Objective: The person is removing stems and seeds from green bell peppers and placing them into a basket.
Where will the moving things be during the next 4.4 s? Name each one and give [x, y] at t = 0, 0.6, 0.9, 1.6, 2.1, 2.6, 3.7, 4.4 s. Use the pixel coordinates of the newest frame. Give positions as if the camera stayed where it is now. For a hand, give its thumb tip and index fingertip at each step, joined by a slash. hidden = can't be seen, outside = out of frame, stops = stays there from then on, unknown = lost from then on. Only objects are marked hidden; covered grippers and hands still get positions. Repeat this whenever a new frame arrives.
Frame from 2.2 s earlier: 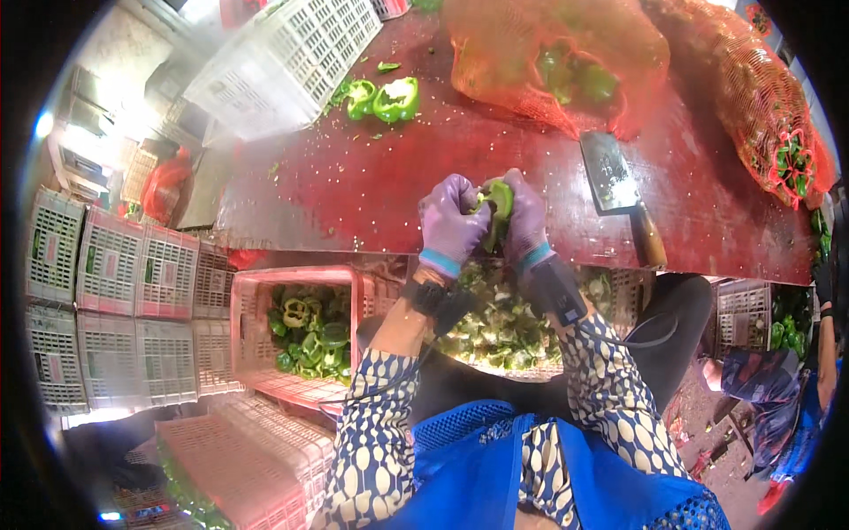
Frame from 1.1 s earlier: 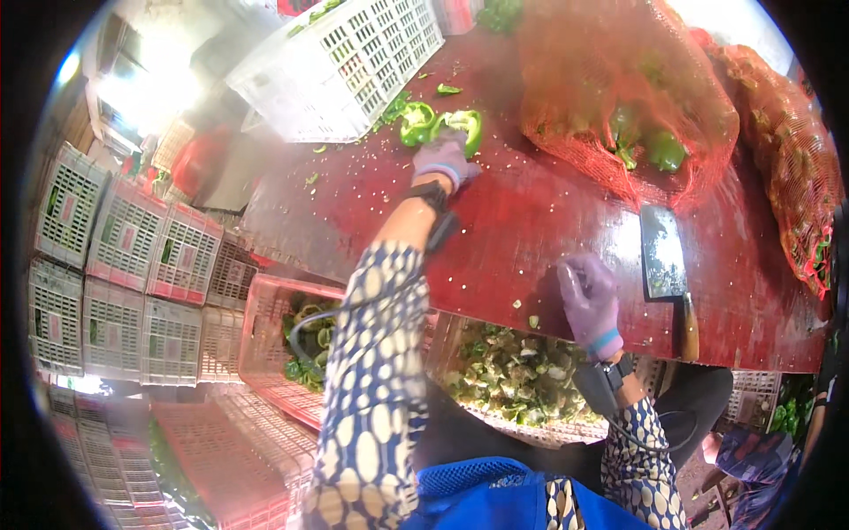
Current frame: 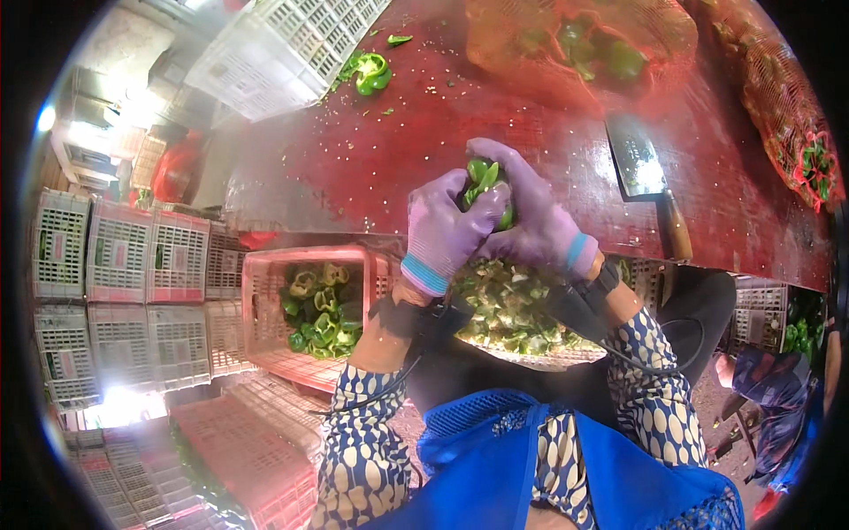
cut green pepper half: [486, 192] [525, 198] [528, 161] hidden hidden hidden hidden hidden
cut green pepper half: [371, 73] [371, 73] [371, 73] [371, 73] [415, 93] [501, 156] [521, 213] [518, 222]
left hand: [507, 194]/[485, 190] [470, 197]/[499, 188] [502, 254]/[474, 199] [358, 122]/[341, 98] [423, 125]/[412, 104] [493, 190]/[467, 147] [542, 207]/[524, 194] [538, 214]/[534, 204]
right hand: [473, 240]/[481, 152] [515, 243]/[514, 153] [523, 190]/[533, 118] [521, 192]/[526, 184] [524, 187]/[530, 161] [515, 194]/[502, 113] [541, 251]/[526, 177] [531, 229]/[524, 179]

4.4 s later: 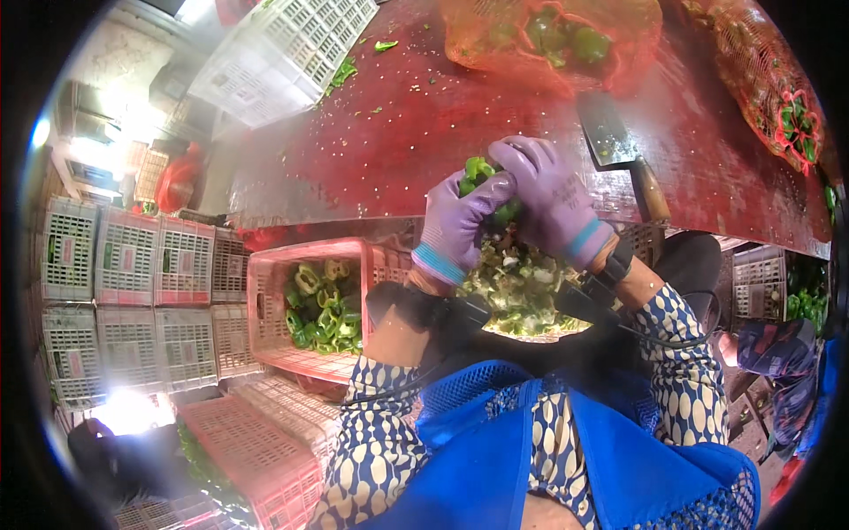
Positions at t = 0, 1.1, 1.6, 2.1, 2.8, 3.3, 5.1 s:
cut green pepper half: [487, 189] [480, 203] [416, 194] [393, 226] [391, 230] hidden hidden
large green bell pepper: [589, 44] [589, 44] [589, 44] [589, 44] [589, 44] [589, 44] [569, 84]
cleaver with wooden handle: [617, 151] [617, 151] [617, 151] [617, 151] [617, 151] [612, 151] [658, 135]
left hand: [504, 181]/[502, 174] [494, 210]/[481, 202] [416, 190]/[415, 183] [417, 237]/[403, 203] [400, 242]/[390, 228] [432, 149]/[425, 135] [573, 99]/[558, 50]
right hand: [504, 199]/[492, 153] [489, 233]/[486, 195] [513, 196]/[521, 160] [391, 198]/[390, 182] [474, 162]/[461, 159] [622, 181]/[636, 159] [653, 166]/[649, 150]

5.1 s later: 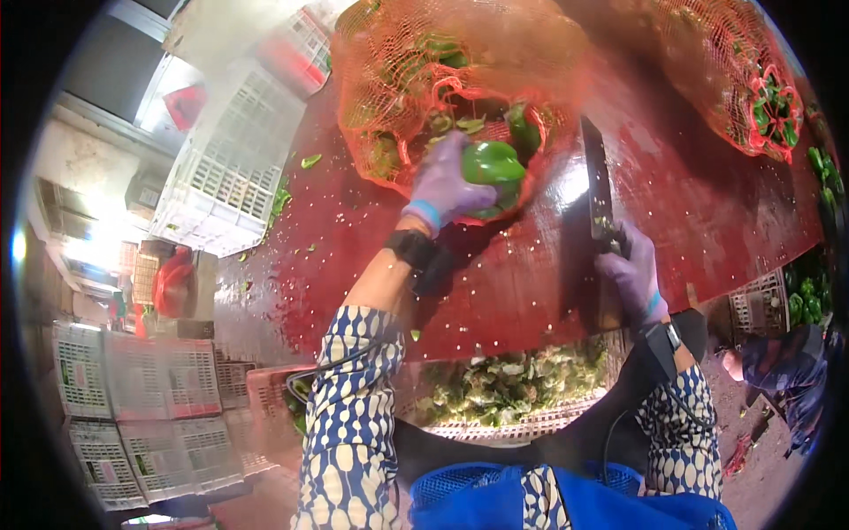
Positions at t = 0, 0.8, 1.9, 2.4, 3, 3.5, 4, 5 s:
large green bell pepper: [492, 175] [367, 319] [363, 308] [358, 305] [333, 316] [313, 341] [353, 339] [331, 438]
green pepper chunk with core: hidden hidden hidden hidden [402, 299] [366, 315] [365, 326] [365, 326]
cleaver with wooden handle: [604, 212] [554, 259] stops
left hand: [497, 197]/[472, 137] [375, 304]/[344, 280] [357, 297]/[349, 276] [345, 297]/[355, 286] [330, 308]/[338, 292] [313, 328]/[310, 306] [362, 332]/[354, 310] [331, 447]/[332, 416]
right hand: [600, 258]/[595, 235] [437, 341]/[445, 279] [363, 316]/[371, 275] [391, 299]/[387, 266] [425, 282]/[413, 259] [383, 304]/[399, 251] [380, 339]/[371, 302] [352, 431]/[328, 392]

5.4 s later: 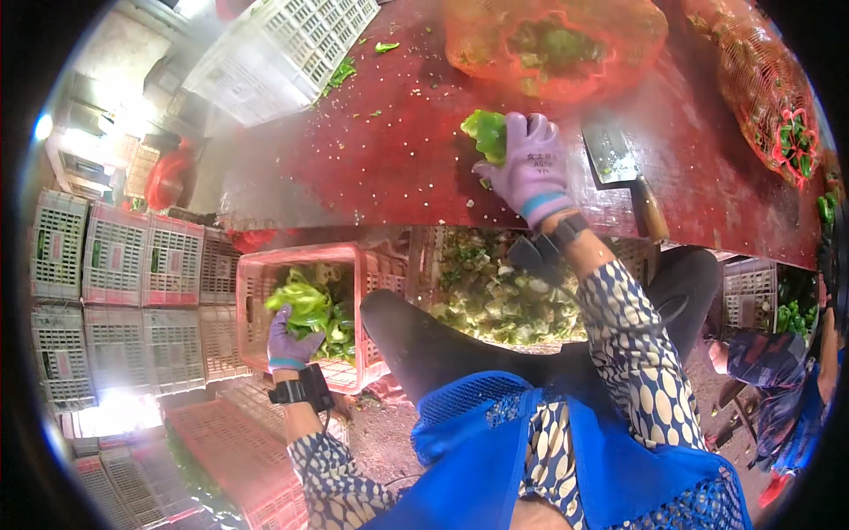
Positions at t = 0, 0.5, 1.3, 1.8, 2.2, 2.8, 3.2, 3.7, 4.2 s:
green pepper chunk with core: [488, 135] [508, 125] [510, 153] [486, 188] [306, 284] hidden hidden hidden hidden
cleaver with wooden handle: [618, 171] [618, 171] [618, 171] [618, 171] [618, 171] [603, 169] [649, 157] [644, 165] [622, 171]
orange mesh sack of peppers: [554, 42] [554, 42] [554, 42] [554, 42] [554, 42] [554, 42] [571, 17] [566, 32] [566, 32]
pepper scrap with stem: hidden hidden hidden hidden hidden hidden [490, 110] [482, 97] [555, 172]
left hand: [288, 308]/[293, 300] [481, 135]/[480, 95] [496, 169]/[515, 142] [480, 192]/[486, 167] [312, 292]/[301, 267] [532, 84]/[527, 62] [492, 121]/[497, 100] [494, 119]/[476, 86] [554, 194]/[541, 161]
right hand: [481, 165]/[509, 122] [515, 128]/[532, 103] [503, 159]/[517, 146] [528, 189]/[514, 157] [553, 233]/[554, 185] [628, 205]/[635, 186] [655, 201]/[648, 181] [652, 194]/[645, 177] [566, 190]/[558, 163]

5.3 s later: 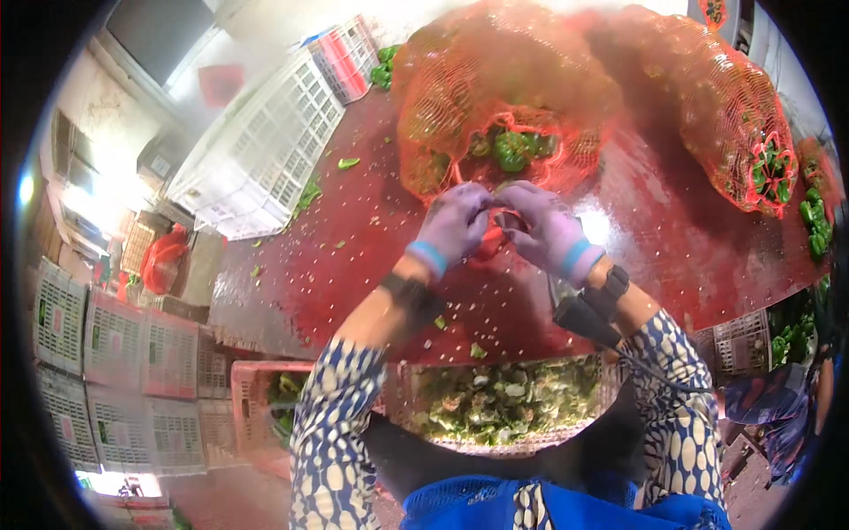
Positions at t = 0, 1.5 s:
left hand: [477, 221]/[481, 210] [452, 159]/[419, 126]
right hand: [501, 223]/[492, 207] [513, 140]/[526, 103]

